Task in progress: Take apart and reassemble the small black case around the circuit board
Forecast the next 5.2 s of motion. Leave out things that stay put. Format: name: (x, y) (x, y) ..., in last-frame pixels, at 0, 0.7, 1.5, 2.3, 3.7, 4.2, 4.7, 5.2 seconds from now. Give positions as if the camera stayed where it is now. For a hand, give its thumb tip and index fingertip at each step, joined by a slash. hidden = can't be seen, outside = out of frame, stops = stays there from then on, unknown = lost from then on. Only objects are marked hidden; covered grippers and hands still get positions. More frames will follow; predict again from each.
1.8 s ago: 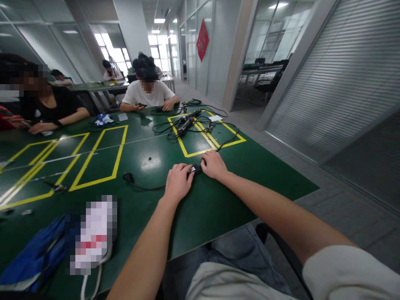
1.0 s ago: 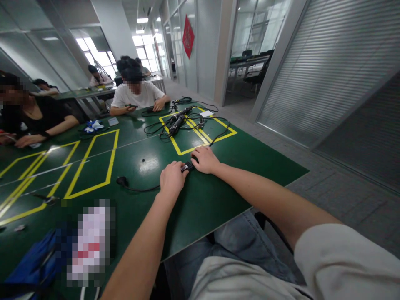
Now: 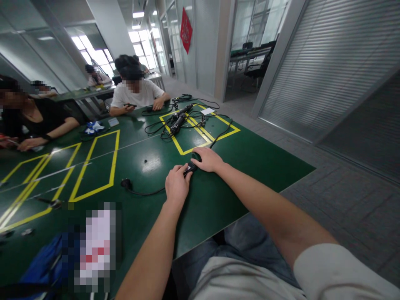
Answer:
black case lid with white label: (189, 167) (185, 167) (186, 172) (175, 166) stops
black case bottom half: (191, 170) (189, 173) (187, 177) (185, 178) stops
left hand: (190, 172)/(189, 165) (185, 173)/(182, 171) (191, 177)/(189, 169) (176, 170)/(173, 160) (168, 166)/(168, 174) (171, 169)/(170, 177) (171, 169)/(170, 175) (174, 169)/(173, 172)
right hand: (192, 160)/(191, 153) (184, 163)/(189, 151) (187, 165)/(185, 167) (181, 173)/(184, 173) (191, 162)/(190, 168) stops

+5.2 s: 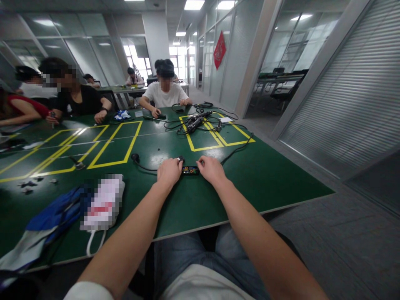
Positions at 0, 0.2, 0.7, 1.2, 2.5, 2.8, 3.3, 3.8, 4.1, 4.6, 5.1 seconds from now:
black case lid with white label: (181, 159) (181, 159) (179, 159) (177, 161) (189, 167) (188, 167) (191, 163) (190, 165) (190, 164) (189, 162) (178, 158)
left hand: (181, 161)/(180, 166) (182, 162)/(180, 165) (180, 162)/(177, 162) (177, 163)/(176, 158) (190, 174)/(192, 165) (191, 173)/(191, 160) (191, 169)/(191, 162) (191, 169)/(192, 162) (191, 170)/(192, 160) (188, 166)/(190, 155) (176, 162)/(174, 155)
right hand: (197, 162)/(197, 165) (197, 162)/(198, 165) (197, 162)/(198, 161) (198, 163)/(199, 160) (196, 162)/(192, 163) (193, 164)/(192, 166) (200, 159)/(196, 160) (200, 161)/(194, 162) (200, 163)/(194, 162) (201, 165)/(194, 156) (192, 171)/(192, 161)

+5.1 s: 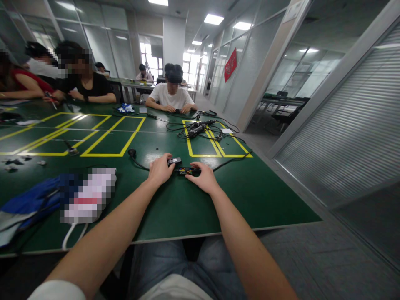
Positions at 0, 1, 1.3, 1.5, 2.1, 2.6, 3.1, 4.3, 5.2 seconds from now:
left hand: (173, 164)/(172, 157) (184, 170)/(176, 167) (184, 168)/(177, 166) (177, 162)/(175, 166) (175, 164)/(172, 168) (174, 163)/(172, 167) (175, 165)/(172, 169) (176, 169)/(177, 172) (175, 165)/(177, 162)
right hand: (187, 176)/(188, 166) (185, 174)/(188, 166) (186, 175)/(188, 166) (194, 168)/(192, 169) (197, 165)/(197, 172) (195, 166)/(196, 172) (195, 167)/(195, 174) (194, 169)/(191, 170) (194, 169)/(192, 170)

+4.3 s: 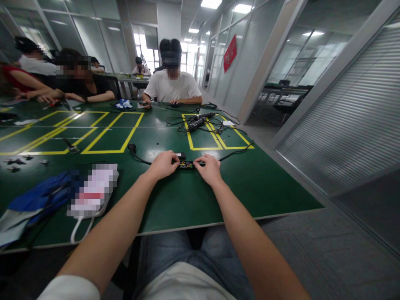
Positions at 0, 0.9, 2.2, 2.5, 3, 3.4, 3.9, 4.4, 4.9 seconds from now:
black case lid with white label: (179, 156) (179, 156) (187, 162) (185, 162) (186, 163) (186, 162) (186, 163) (186, 162) (173, 154)
left hand: (177, 163)/(179, 166) (176, 159)/(178, 156) (181, 165)/(186, 158) (179, 166)/(184, 160) (179, 168)/(184, 159) (180, 168)/(184, 159) (183, 169)/(185, 161) (184, 166)/(187, 158) (172, 156)/(173, 150)
right hand: (195, 163)/(192, 164) (195, 162)/(193, 164) (200, 158)/(198, 161) (196, 159)/(196, 162) (193, 161)/(196, 162) (193, 160)/(195, 160) (194, 160)/(195, 158) (188, 169)/(190, 158) (187, 168)/(190, 158)

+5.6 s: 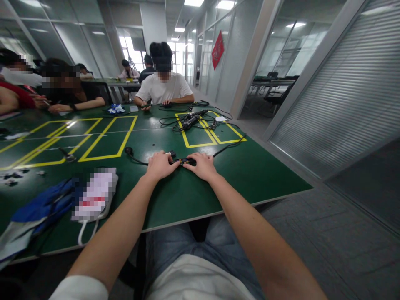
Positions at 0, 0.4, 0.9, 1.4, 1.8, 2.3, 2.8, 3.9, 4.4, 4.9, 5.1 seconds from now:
left hand: (179, 162)/(172, 164) (178, 158)/(173, 159) (178, 156)/(174, 158) (179, 156)/(176, 157) (177, 152)/(176, 152) (174, 153)/(176, 153) (174, 157)/(174, 158) (171, 162)/(175, 161) (171, 161)/(174, 162) (166, 154)/(169, 151) (168, 157)/(167, 154)
right hand: (183, 164)/(185, 159) (183, 164)/(184, 159) (183, 165)/(184, 159) (182, 165)/(183, 159) (183, 165)/(186, 158) (194, 154)/(192, 158) (192, 157)/(191, 162) (193, 161)/(189, 162) stops

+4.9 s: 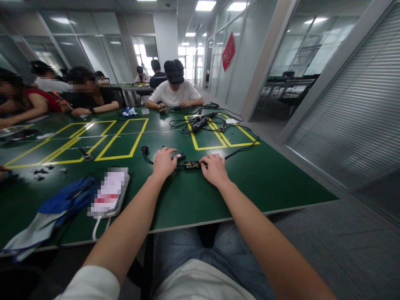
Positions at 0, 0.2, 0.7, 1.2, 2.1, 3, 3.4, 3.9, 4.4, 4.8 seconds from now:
black case lid with white label: (179, 157) (179, 157) (192, 161) (194, 162) (189, 156) (184, 159) stops
black case bottom half: (192, 168) (192, 168) (196, 165) (195, 167) (197, 167) (199, 168) (198, 168) (201, 168) (205, 164) (205, 165)
left hand: (176, 156)/(178, 153) (177, 158)/(177, 156) (189, 164)/(193, 160) (190, 166)/(193, 161) (185, 158)/(187, 155) (191, 168)/(184, 167) (191, 166)/(185, 166) (188, 161)/(184, 164) (188, 164)/(183, 167) (188, 164)/(184, 167)
right hand: (201, 164)/(198, 165) (203, 165)/(198, 164) (206, 166)/(198, 157) (198, 161)/(195, 160) (196, 170)/(196, 153) (195, 169)/(195, 157) (196, 169)/(195, 159) (199, 171)/(197, 159) (206, 169)/(199, 163) (205, 168)/(200, 164)

